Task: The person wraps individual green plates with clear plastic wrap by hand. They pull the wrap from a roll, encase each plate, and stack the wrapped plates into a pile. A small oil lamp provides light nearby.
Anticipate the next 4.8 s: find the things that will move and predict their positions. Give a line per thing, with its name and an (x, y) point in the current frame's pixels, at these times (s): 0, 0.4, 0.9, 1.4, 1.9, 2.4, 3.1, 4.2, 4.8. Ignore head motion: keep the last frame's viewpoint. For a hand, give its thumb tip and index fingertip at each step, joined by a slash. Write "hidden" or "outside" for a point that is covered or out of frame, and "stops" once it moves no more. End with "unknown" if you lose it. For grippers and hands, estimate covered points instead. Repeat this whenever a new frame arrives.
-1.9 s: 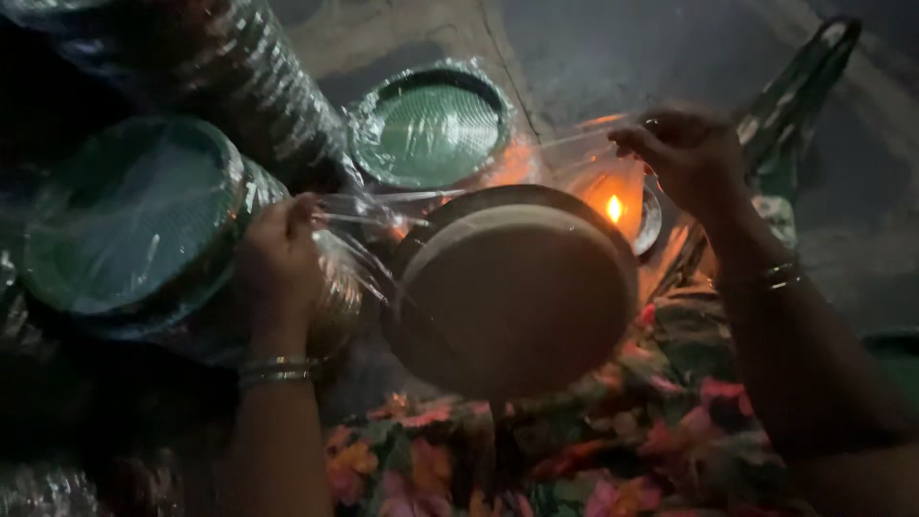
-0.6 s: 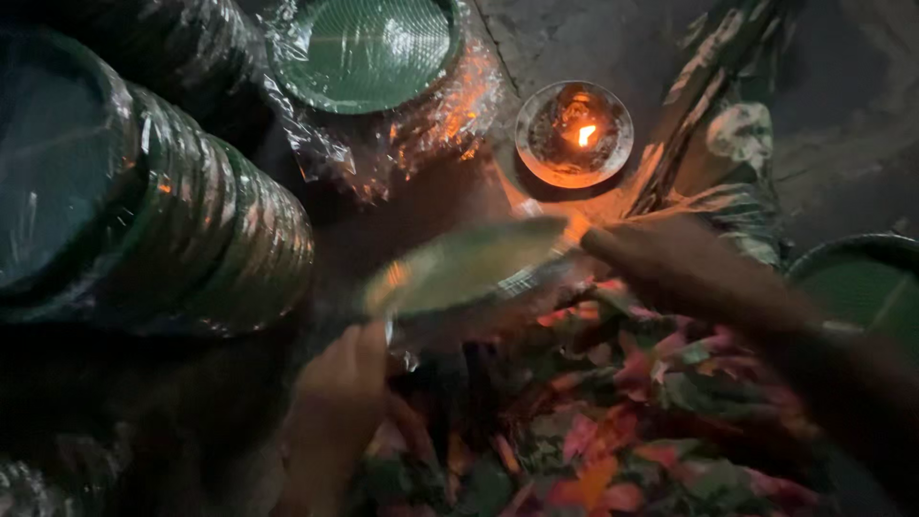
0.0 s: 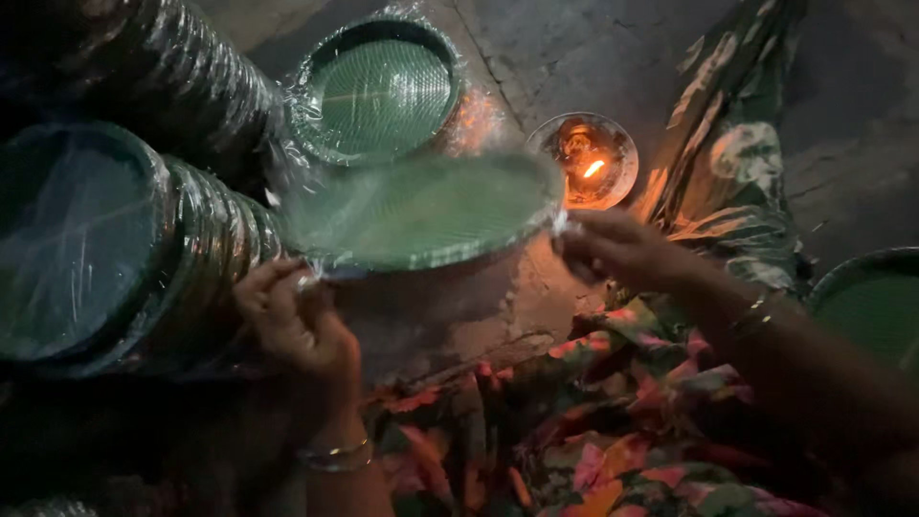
green plate bundle in clear plastic: (424, 213) (516, 278) (524, 273) (508, 298) (511, 319) (513, 280) (498, 298) (455, 265) (443, 274)
left hand: (312, 282)/(320, 279) (416, 220)/(411, 218) (472, 188)/(464, 196) (431, 239)/(428, 237) (328, 270)/(368, 272) (452, 305)/(426, 296) (426, 313)/(405, 311) (456, 341)/(433, 295) (401, 365)/(392, 367)
right hand: (569, 243)/(564, 261) (566, 209)/(572, 202) (593, 202)/(608, 203) (512, 255)/(509, 249) (450, 315)/(440, 283) (591, 204)/(592, 206) (573, 216)/(571, 221) (532, 253)/(535, 244) (537, 304)/(544, 312)

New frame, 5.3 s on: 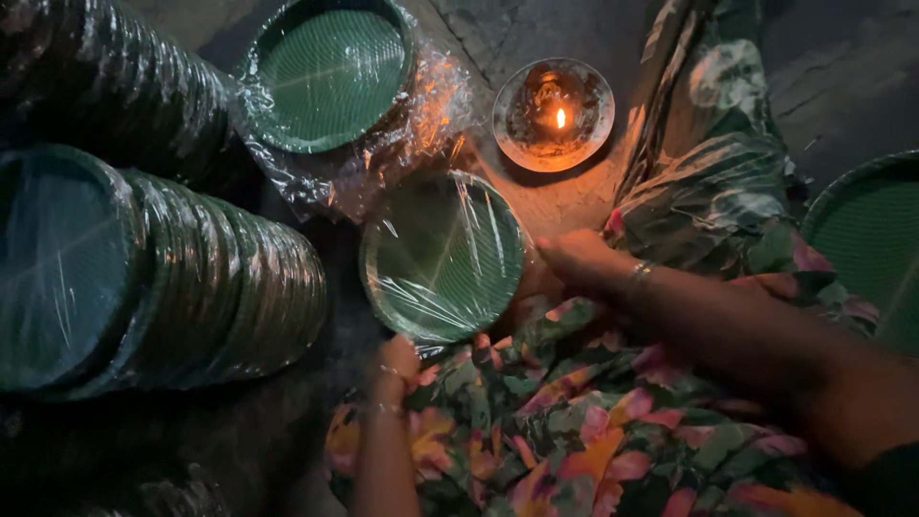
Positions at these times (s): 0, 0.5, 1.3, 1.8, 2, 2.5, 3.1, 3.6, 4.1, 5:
green plate bundle in clear plastic: (442, 257) (355, 110) (503, 231) (483, 259) (480, 268) (507, 267) (482, 245) (225, 235) (21, 275) (8, 228)
green plate bundle in clear plastic: (327, 72) (327, 72) (327, 72) (327, 72) (327, 72) (327, 72) (327, 72) (327, 72) (327, 72) (258, 41)
left hand: (417, 344)/(409, 345) (293, 287)/(291, 287) (409, 204)/(407, 209) (372, 217)/(373, 219) (401, 216)/(401, 218) (395, 207)/(400, 213) (415, 258)/(377, 236) (225, 347)/(80, 381) (209, 332)/(114, 348) (120, 48)/(147, 38)
right hand: (540, 254)/(546, 259) (515, 162)/(518, 159) (567, 147)/(572, 140) (539, 195)/(536, 180) (508, 202)/(499, 197) (507, 182)/(510, 172) (556, 167)/(549, 164) (369, 238)/(348, 242) (112, 299)/(56, 300) (412, 74)/(407, 33)

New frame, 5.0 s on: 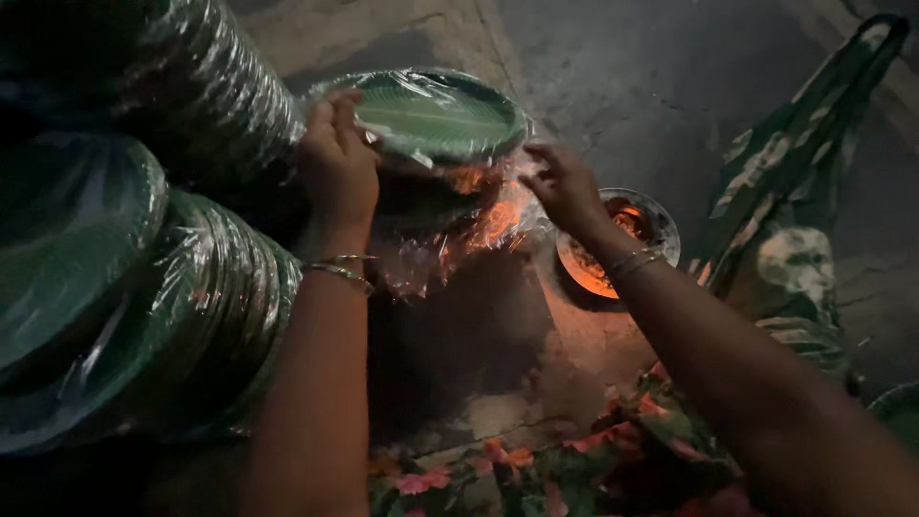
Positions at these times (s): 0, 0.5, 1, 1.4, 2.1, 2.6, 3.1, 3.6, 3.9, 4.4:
green plate bundle in clear plastic: (424, 121) (496, 286) (461, 294) (481, 343) (505, 337) (473, 162) (526, 337) (530, 336) (529, 346) (557, 394)
left hand: (347, 101)/(362, 99) (282, 179)/(287, 152) (374, 385)/(353, 364) (442, 386)/(379, 380) (425, 407)/(429, 391) (392, 299)/(395, 300) (448, 280)/(451, 270) (495, 242)/(488, 250) (466, 267)/(471, 257) (443, 333)/(451, 335)
right hand: (523, 177)/(529, 147) (655, 145)/(656, 129) (614, 345)/(603, 333) (545, 342)/(544, 347) (642, 344)/(636, 335) (579, 285)/(577, 295) (583, 277)/(594, 273) (609, 274)/(621, 271) (604, 308)/(606, 294) (481, 372)/(472, 333)

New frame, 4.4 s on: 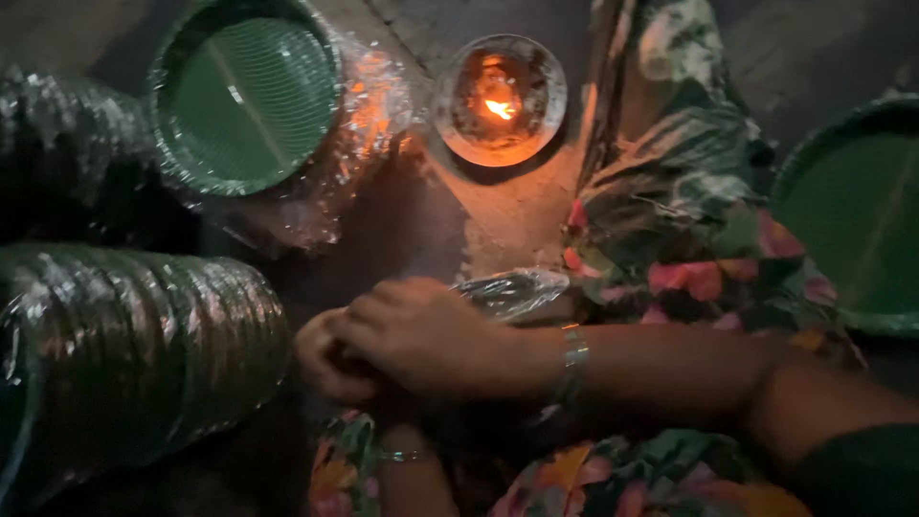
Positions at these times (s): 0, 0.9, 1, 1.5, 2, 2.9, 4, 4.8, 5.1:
green plate bundle in clear plastic: (467, 330) (463, 238) (461, 238) (439, 299) (433, 339) (432, 344) (432, 343) stops
left hand: (313, 336)/(335, 323) (413, 288)/(373, 282) (411, 291)/(372, 283) (375, 335)/(335, 320) (413, 384)/(303, 326) (411, 360)/(308, 329) (409, 357)/(306, 329) (431, 364)/(306, 329) (445, 365)/(306, 327)
right hand: (367, 358)/(337, 326) (517, 132)/(518, 138) (516, 132)/(519, 139) (523, 237)/(524, 223) (512, 334)/(492, 318) (497, 345)/(485, 346) (503, 350)/(478, 357) (512, 359)/(491, 351) (511, 361)/(476, 354)

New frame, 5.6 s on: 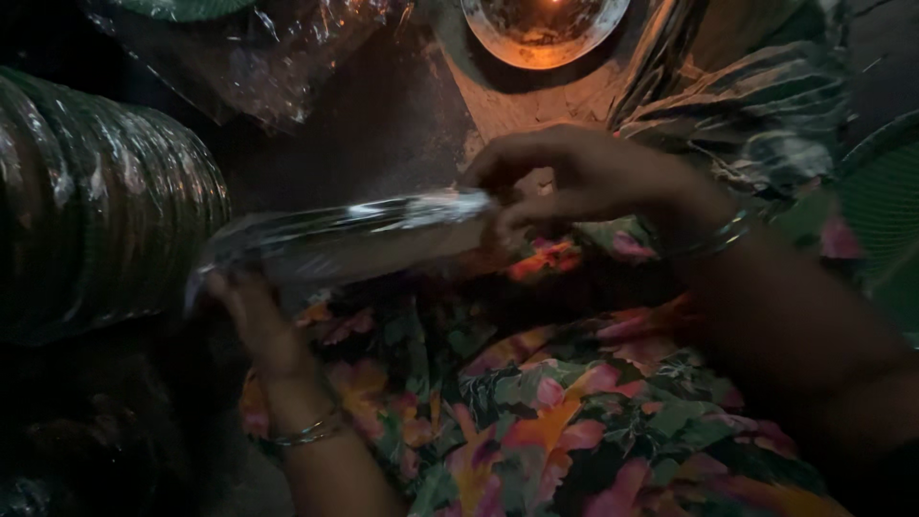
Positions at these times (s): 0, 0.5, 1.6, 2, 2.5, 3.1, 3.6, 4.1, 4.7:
green plate bundle in clear plastic: (366, 244) (401, 264) (427, 286) (418, 280) (424, 273) (461, 260) (377, 269) (436, 278) (442, 281)
left hand: (240, 273)/(221, 237) (422, 273)/(359, 239) (439, 304)/(412, 294) (407, 297)/(403, 265) (429, 277)/(417, 254) (448, 264)/(419, 251) (269, 268)/(261, 256) (458, 281)/(446, 248) (431, 321)/(426, 297)
right hand: (502, 229)/(468, 183) (467, 255)/(457, 219) (460, 276)/(462, 249) (453, 288)/(408, 244) (430, 263)/(436, 233) (554, 220)/(542, 146) (491, 246)/(477, 205) (489, 270)/(489, 230) (466, 288)/(459, 262)

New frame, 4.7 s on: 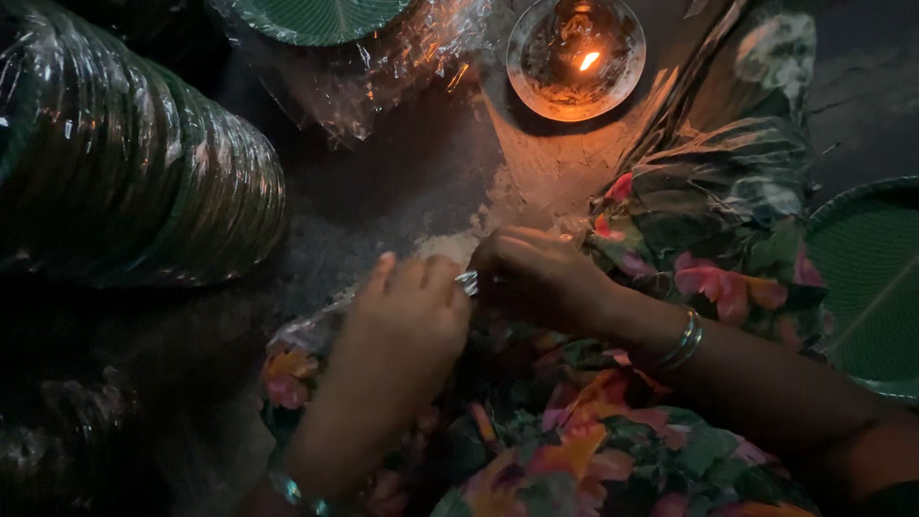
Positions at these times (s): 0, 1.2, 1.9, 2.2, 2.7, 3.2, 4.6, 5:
green plate bundle in clear plastic: (467, 290) (482, 283) (492, 271) (521, 272) (526, 283) (537, 261) (412, 229) (396, 238)
left hand: (450, 327)/(451, 303) (477, 275)/(484, 256) (467, 244)/(465, 219) (494, 247)/(485, 239) (480, 265)/(448, 248) (422, 344)/(416, 335) (404, 236)/(358, 190) (409, 246)/(351, 196)
right hand: (487, 300)/(486, 272) (513, 244)/(508, 244) (538, 264)/(542, 247) (608, 268)/(622, 261) (612, 249)/(640, 250) (633, 284)/(660, 270) (548, 161)/(567, 133) (470, 298)/(463, 262)

